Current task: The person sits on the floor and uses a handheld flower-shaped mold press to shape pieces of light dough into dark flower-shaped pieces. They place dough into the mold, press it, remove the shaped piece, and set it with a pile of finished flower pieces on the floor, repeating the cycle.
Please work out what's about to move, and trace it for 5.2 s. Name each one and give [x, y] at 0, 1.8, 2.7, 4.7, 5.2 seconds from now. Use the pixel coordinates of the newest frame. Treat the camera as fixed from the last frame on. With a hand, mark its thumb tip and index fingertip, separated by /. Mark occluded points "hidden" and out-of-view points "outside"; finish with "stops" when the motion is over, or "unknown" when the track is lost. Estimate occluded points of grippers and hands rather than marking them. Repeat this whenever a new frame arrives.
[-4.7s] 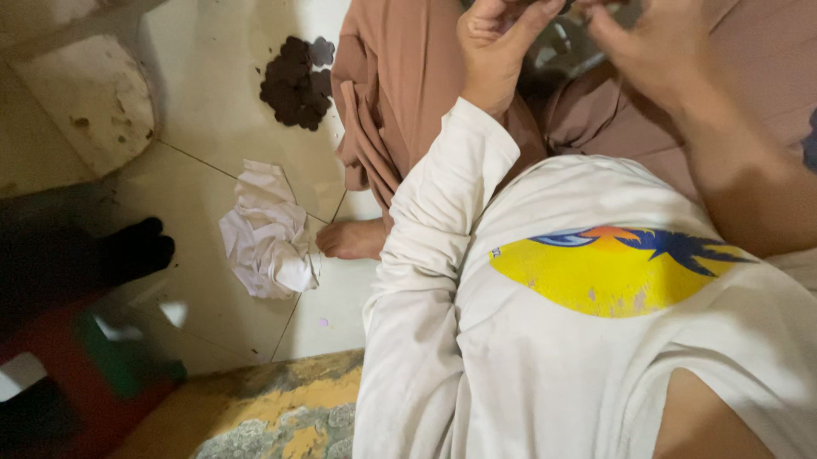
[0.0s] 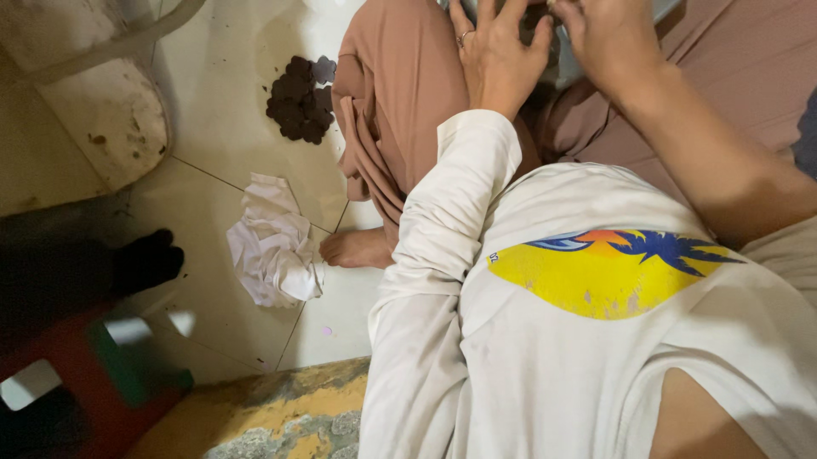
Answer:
small yellow sponge-like lump: hidden hidden [583, 51] outside hidden
dark brown flower-shaped piece: hidden [563, 20] [592, 29] outside outside

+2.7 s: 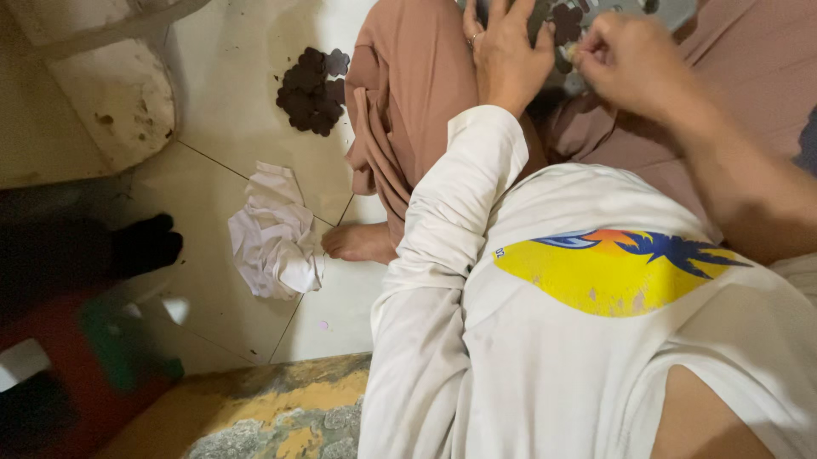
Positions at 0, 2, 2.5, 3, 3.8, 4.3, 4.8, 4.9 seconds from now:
small yellow sponge-like lump: [571, 54] outside hidden hidden [668, 26] [659, 19] [665, 47] [666, 51]
dark brown flower-shaped piece: [566, 23] outside outside [577, 13] outside stops
right hand: [580, 52]/[594, 50] [495, 409]/[497, 393] [570, 40]/[567, 20] [609, 6]/[614, 0] [673, 46]/[671, 30] [673, 46]/[677, 34] [664, 78]/[661, 47] [660, 78]/[658, 47]

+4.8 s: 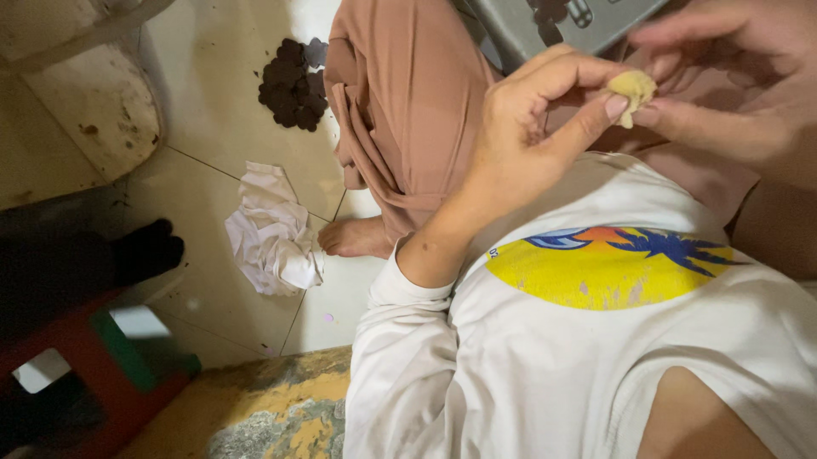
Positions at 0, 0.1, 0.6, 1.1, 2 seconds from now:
small yellow sponge-like lump: [631, 92] [632, 97] [630, 76] [626, 79] [591, 81]
left hand: [614, 100]/[619, 87] [615, 104]/[613, 93] [624, 95]/[615, 69] [615, 103]/[608, 62] [584, 73]/[571, 78]
right hand: [642, 107]/[637, 73] [637, 108]/[633, 73] [652, 88]/[669, 67] [643, 81]/[654, 61] [620, 83]/[617, 77]

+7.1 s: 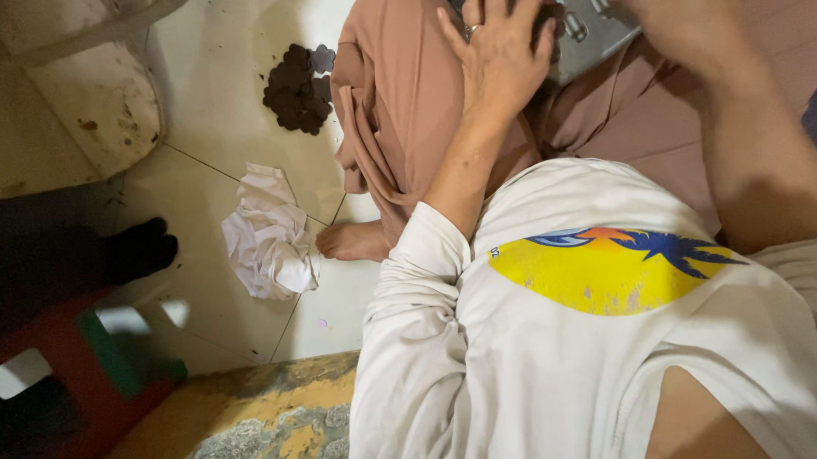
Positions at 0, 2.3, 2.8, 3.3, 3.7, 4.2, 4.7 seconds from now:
dark brown flower-shaped piece: [550, 19] [542, 14] [539, 17] [532, 12] [547, 13] [546, 6] [627, 86]
left hand: [544, 28]/outside [537, 19]/outside [538, 22]/[535, 1] [539, 16]/[527, 2] [538, 16]/[529, 9] [537, 10]/[526, 2] [616, 78]/[617, 17]
right hand: outside [579, 25]/[580, 17] [569, 23]/[574, 20] unknown

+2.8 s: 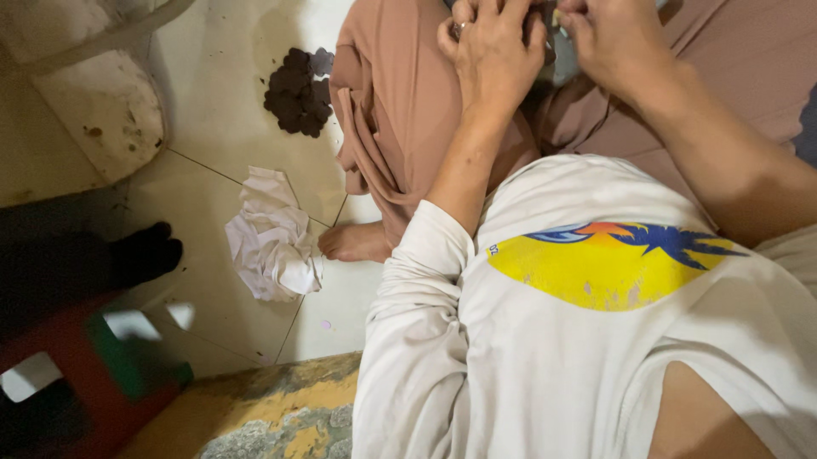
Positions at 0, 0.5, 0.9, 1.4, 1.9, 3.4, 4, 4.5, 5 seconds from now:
dark brown flower-shaped piece: [536, 15] [529, 10] [544, 11] [543, 5] [623, 80] [657, 55] [652, 57] [646, 55] [575, 27]
left hand: [535, 20]/[532, 0] [536, 15]/[523, 0] [535, 14]/[525, 8] [534, 8]/[523, 1] [613, 73]/[611, 13] [614, 83]/[589, 41] [605, 80]/[580, 42] [607, 84]/[574, 25] [558, 42]/[541, 1]

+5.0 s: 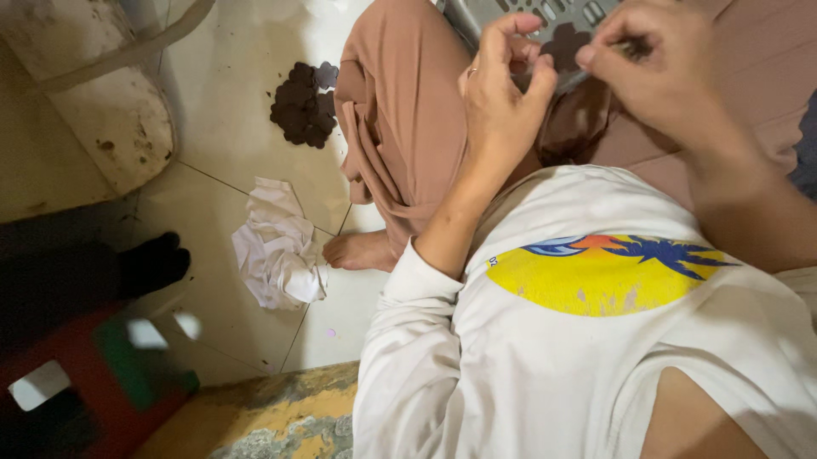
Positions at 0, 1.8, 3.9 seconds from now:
dark brown flower-shaped piece: [564, 47] [547, 31] [547, 35]
right hand: [588, 55]/[602, 56] [569, 16]/[573, 6] unknown

